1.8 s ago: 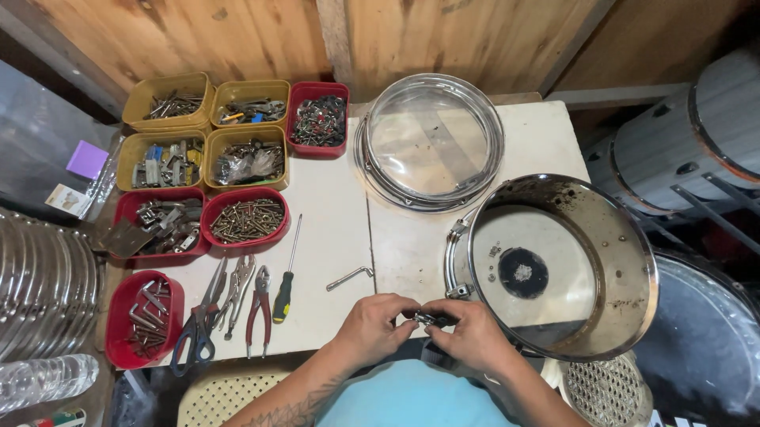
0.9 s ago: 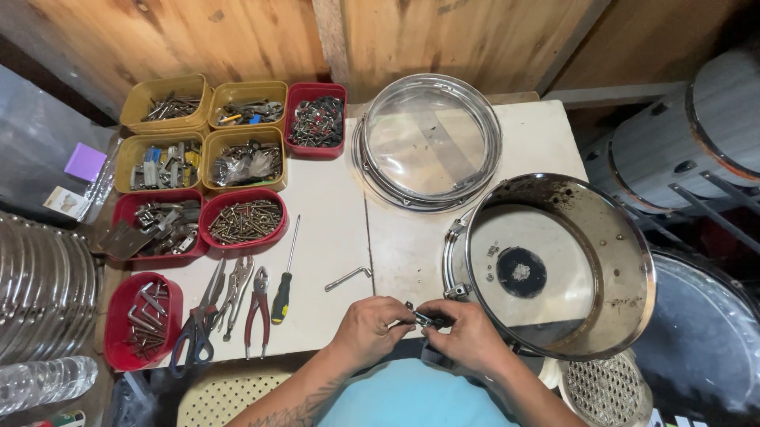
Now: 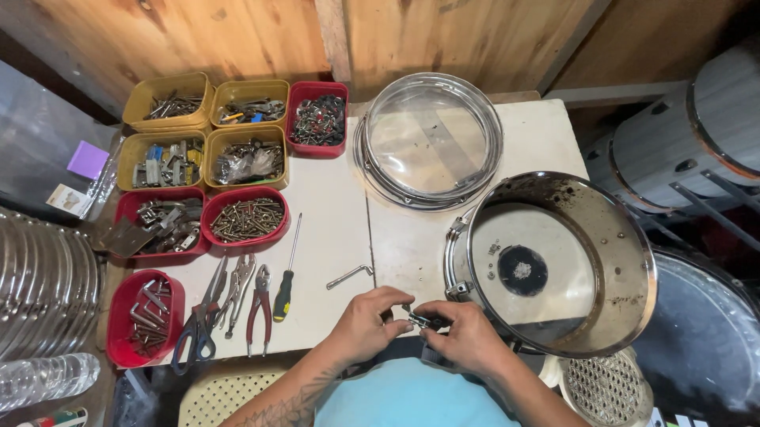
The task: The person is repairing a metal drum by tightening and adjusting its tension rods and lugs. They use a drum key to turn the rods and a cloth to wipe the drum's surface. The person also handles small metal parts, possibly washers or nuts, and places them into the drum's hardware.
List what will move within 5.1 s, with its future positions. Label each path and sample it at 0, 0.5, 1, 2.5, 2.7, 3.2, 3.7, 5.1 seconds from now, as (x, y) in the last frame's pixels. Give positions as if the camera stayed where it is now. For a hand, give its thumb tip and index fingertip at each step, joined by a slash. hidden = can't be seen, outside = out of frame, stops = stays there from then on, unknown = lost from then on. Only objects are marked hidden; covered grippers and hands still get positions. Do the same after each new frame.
small chrome drum hardware assembly: (422, 320) (418, 316) (427, 286) (422, 291) (422, 294) (425, 308) (430, 322) (433, 321)
left hand: (411, 326)/(413, 299) (410, 321)/(410, 311) (419, 288)/(421, 282) (416, 291)/(421, 281) (415, 294)/(421, 285) (418, 308)/(422, 299) (426, 321)/(424, 311) (427, 328)/(427, 314)
right hand: (422, 331)/(415, 312) (425, 323)/(420, 305) (427, 294)/(435, 285) (427, 299)/(432, 283) (427, 304)/(432, 287) (431, 319)/(432, 300) (435, 337)/(442, 301) (437, 333)/(443, 300)

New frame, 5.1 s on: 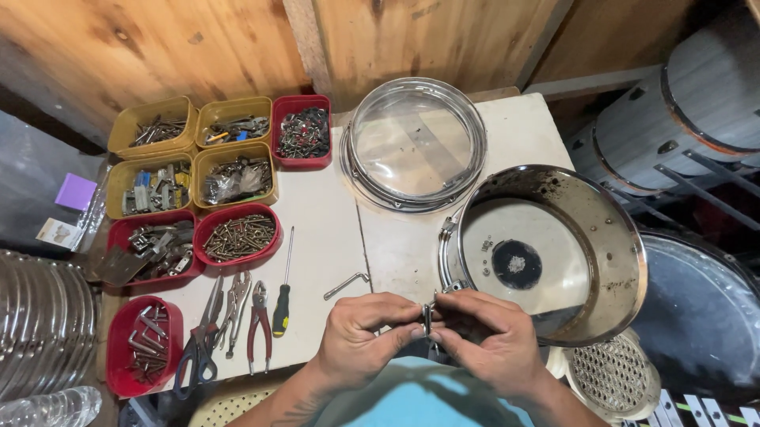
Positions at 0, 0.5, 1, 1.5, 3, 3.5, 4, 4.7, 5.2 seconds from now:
small chrome drum hardware assembly: (427, 321) (427, 322) (424, 324) (424, 325) (442, 351) (441, 356) stops
left hand: (422, 329)/(420, 315) (424, 336)/(420, 311) (419, 342)/(416, 312) (418, 345)/(417, 313) (440, 374)/(432, 342) (438, 377)/(432, 348) (436, 383)/(427, 358) stops
right hand: (433, 333)/(436, 300) (441, 337)/(434, 297) (428, 374)/(438, 291) (422, 371)/(436, 287) (455, 414)/(451, 308) (452, 414)/(448, 311) (452, 418)/(445, 313) stops

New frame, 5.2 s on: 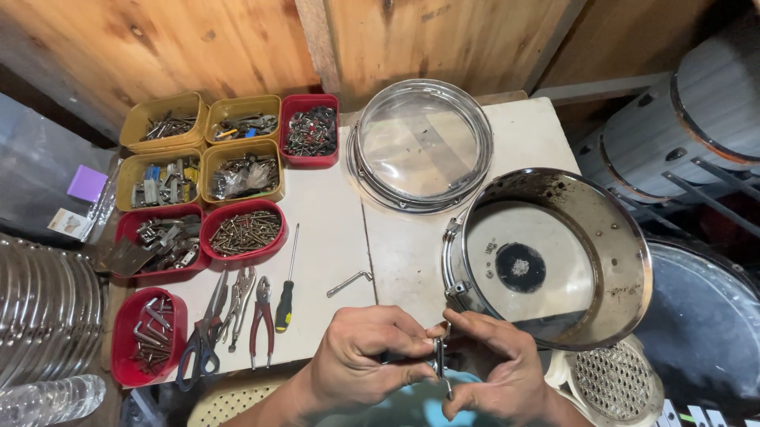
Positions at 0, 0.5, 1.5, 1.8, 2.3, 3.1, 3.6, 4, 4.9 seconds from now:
small chrome drum hardware assembly: (439, 356) (438, 355) (447, 347) (445, 347) (443, 346) (447, 345) (444, 363) (442, 336) (457, 353)
left hand: (437, 378)/(429, 354) (436, 378)/(428, 353) (446, 367)/(440, 336) (441, 365)/(439, 336) (440, 364)/(437, 335) (435, 355)/(442, 331) (438, 362)/(443, 329) (433, 337)/(421, 316) (445, 365)/(435, 338)
right hand: (452, 417)/(449, 312) (448, 415)/(448, 311) (456, 409)/(459, 306) (449, 406)/(459, 307) (446, 403)/(458, 307) (454, 404)/(459, 304) (475, 406)/(446, 324) (461, 350)/(453, 319) (456, 365)/(480, 337)

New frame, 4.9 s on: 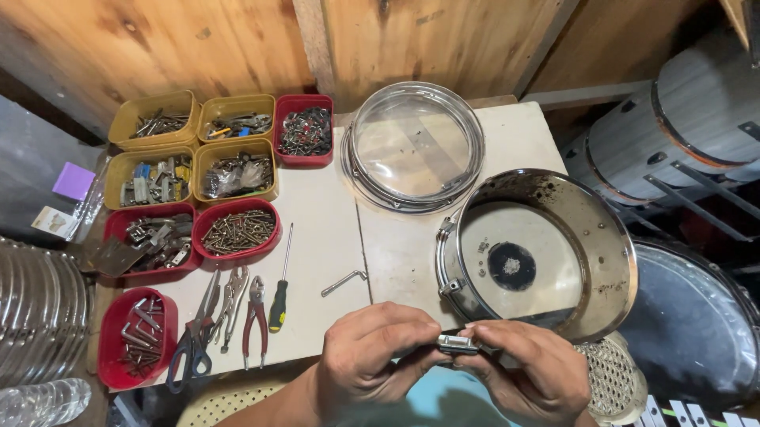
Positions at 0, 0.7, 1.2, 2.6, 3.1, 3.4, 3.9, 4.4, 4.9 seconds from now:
left hand: (447, 354)/(437, 329) (452, 357)/(437, 333) (445, 348)/(434, 330) (443, 340)/(436, 316) (440, 345)/(436, 326) (440, 347)/(435, 331) (437, 351)/(436, 339) (435, 349)/(434, 341) (445, 343)/(432, 310)
right hand: (455, 357)/(478, 329) (462, 354)/(478, 327) (462, 354)/(483, 317) (471, 341)/(480, 313) (472, 346)/(482, 318) (466, 350)/(486, 325) (472, 350)/(485, 335) (474, 348)/(483, 338) (459, 346)/(472, 318)

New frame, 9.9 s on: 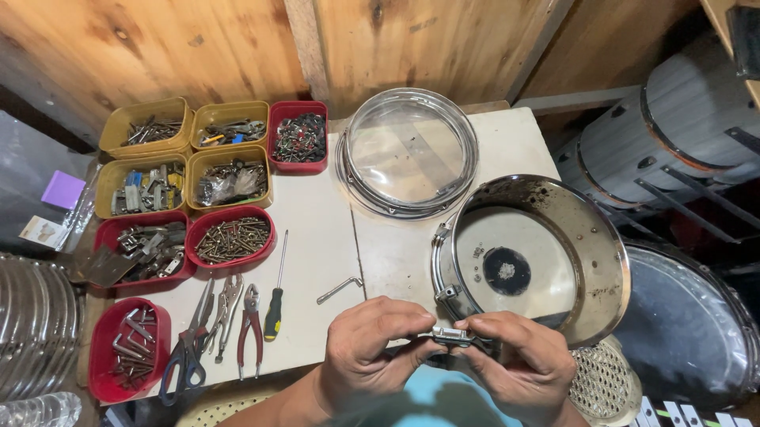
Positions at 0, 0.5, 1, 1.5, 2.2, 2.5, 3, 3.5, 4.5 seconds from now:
small chrome drum hardware assembly: (450, 336) (451, 336) (452, 361) (449, 356) (446, 350) (441, 343) (436, 339) (429, 320) (422, 320)
left hand: (441, 345)/(431, 320) (443, 346)/(432, 321) (446, 370)/(436, 340) (444, 366)/(430, 348) (441, 359)/(422, 338) (435, 351)/(425, 327) (429, 334)/(427, 310) (427, 318)/(428, 308) (417, 312)/(419, 304)
right hand: (456, 349)/(472, 322) (457, 350)/(472, 323) (451, 375)/(464, 354) (453, 370)/(468, 344) (450, 359)/(469, 334) (441, 356)/(460, 335) (428, 356)/(446, 349) (432, 339)/(436, 329) (459, 327)/(457, 314)

